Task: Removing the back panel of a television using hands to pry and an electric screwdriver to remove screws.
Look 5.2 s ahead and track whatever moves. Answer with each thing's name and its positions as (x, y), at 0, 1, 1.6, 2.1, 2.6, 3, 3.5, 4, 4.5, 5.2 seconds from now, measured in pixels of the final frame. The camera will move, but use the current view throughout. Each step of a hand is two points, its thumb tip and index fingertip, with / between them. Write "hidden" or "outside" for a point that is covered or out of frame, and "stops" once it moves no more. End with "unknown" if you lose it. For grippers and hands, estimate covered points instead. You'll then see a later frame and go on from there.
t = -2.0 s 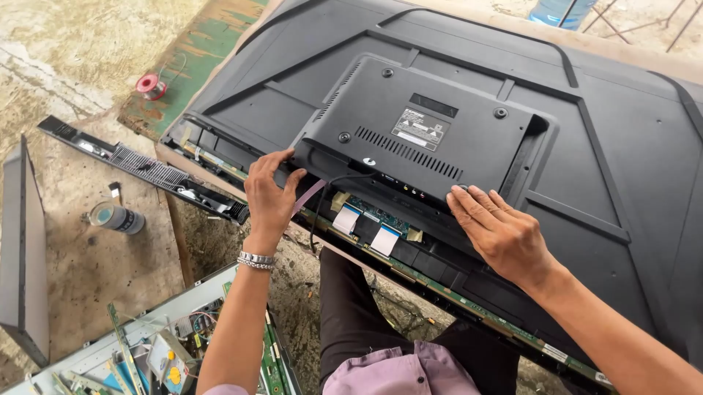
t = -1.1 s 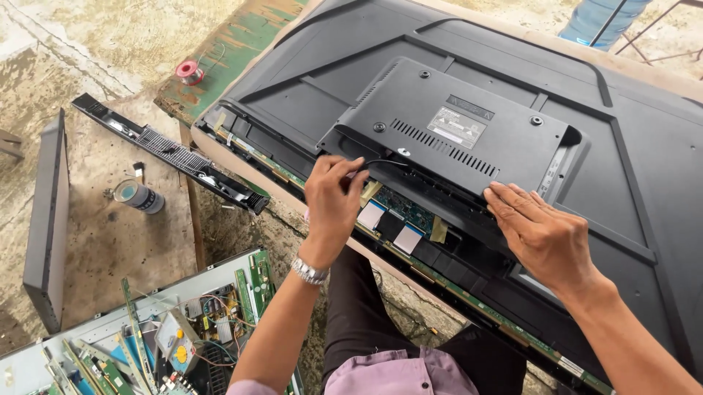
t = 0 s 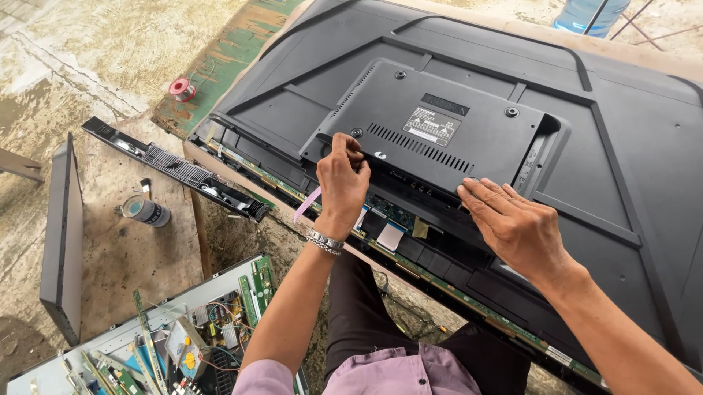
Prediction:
black power cord: (362, 157) (349, 188) stops
left hand: (363, 163)/(358, 148) (330, 155)/(319, 136) (330, 173)/(315, 139) (329, 171)/(323, 148) (323, 163)/(321, 132) (322, 171)/(319, 137) (320, 172)/(320, 154) (318, 173)/(322, 152) (323, 174)/(324, 155) (424, 220)/(426, 203)
right hand: (473, 203)/(457, 192) (511, 222)/(512, 197) (477, 259)/(510, 233) (482, 254)/(502, 236) (470, 196)/(486, 154) (460, 217)/(458, 169) (458, 216)/(455, 173) (473, 246)/(466, 224) (473, 266)/(484, 236) (476, 240)/(477, 233)

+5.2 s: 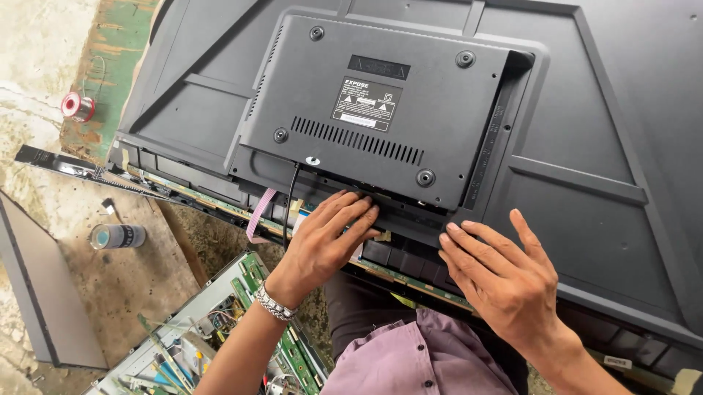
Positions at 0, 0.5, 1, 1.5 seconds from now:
black vented TV back cover: (368, 115) (377, 104) (375, 97) (377, 82)
left hand: (379, 229)/(377, 210) (384, 230)/(387, 204) (406, 189)/(407, 116) (361, 83)/(324, 19)
right hand: (443, 246)/(442, 241) (446, 252)/(447, 233) (461, 221)/(484, 169) (437, 127)/(450, 62)

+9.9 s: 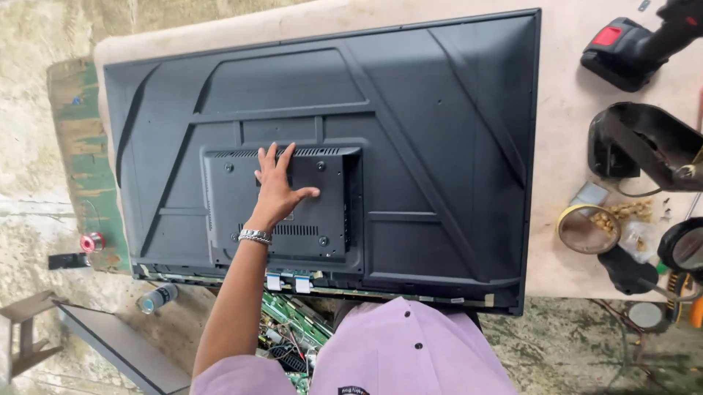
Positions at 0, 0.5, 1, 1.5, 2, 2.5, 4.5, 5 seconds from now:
black and red cordless drill: (659, 38) (659, 38) (659, 38) (651, 28) (516, 126) (423, 323) (432, 276) outside
bunch of small black screws: (474, 184) (380, 182) stops
small black screw: hidden hidden hidden hidden (372, 180) (283, 205) (296, 180) (467, 202)
left hand: (320, 193)/(293, 143) (278, 234)/(264, 208) (336, 208)/(337, 190) (342, 200)/(341, 188) (370, 178)/(369, 178) (283, 211)/(281, 207) (289, 173)/(298, 173) (460, 183)/(464, 184)
right hand: (589, 254)/(589, 245) (375, 185)/(372, 181) (572, 103)/(623, 106) outside/(673, 11) (473, 159)/(506, 140) (398, 325)/(398, 325) (445, 299)/(399, 277) (499, 364)/(497, 356)

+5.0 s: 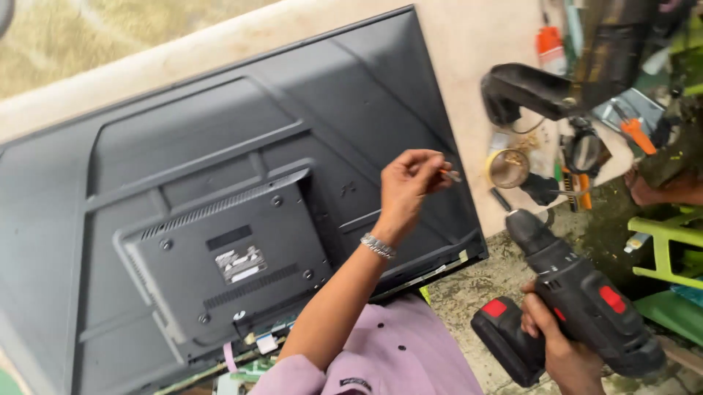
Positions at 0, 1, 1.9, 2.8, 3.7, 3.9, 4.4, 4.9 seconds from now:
black and red cordless drill: (577, 307) (545, 261) (529, 248) (459, 205) (314, 155) (305, 158) (294, 167) (273, 171)
small black screw: (450, 173) (449, 160) (394, 147) (324, 162) (269, 178) (268, 178) (263, 179) (258, 181)
left hand: (439, 159)/(440, 159) (479, 148)/(475, 150) (399, 140)/(405, 143) (280, 185)/(286, 167) (260, 196)/(236, 183) stops
right hand: (527, 294)/(521, 289) (513, 266)/(502, 264) (494, 259)/(487, 243) (432, 229)/(423, 223) (310, 184)/(309, 180) (303, 185)/(302, 181) (303, 192)/(319, 180) (284, 191)/(299, 184)

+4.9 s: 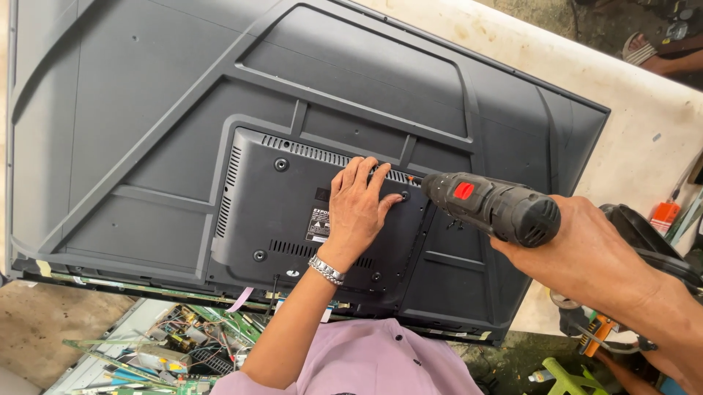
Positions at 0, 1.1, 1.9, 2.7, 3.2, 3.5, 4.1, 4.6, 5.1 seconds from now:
black and red cordless drill: (494, 208) (489, 212) (491, 210) (477, 211) (630, 293) (594, 311) (517, 316) (413, 295) (316, 171)
small black screw: hidden hidden hidden hidden hidden (459, 225) (376, 230) (278, 204) (243, 144)
left hand: (397, 194)/(386, 167) (398, 194)/(386, 168) (398, 194)/(387, 168) (399, 195)/(388, 168) (458, 225)/(465, 220) (457, 223)/(460, 225) (378, 229)/(368, 211) (281, 199)/(272, 182) (268, 145)/(269, 118)
right hand: (499, 236)/(540, 251) (477, 241)/(516, 253) (484, 237)/(505, 246) (495, 241)/(511, 241) (588, 302)/(586, 269) (572, 325)/(562, 308) (506, 337)/(481, 325) (380, 323)/(382, 291) (302, 220)/(333, 219)

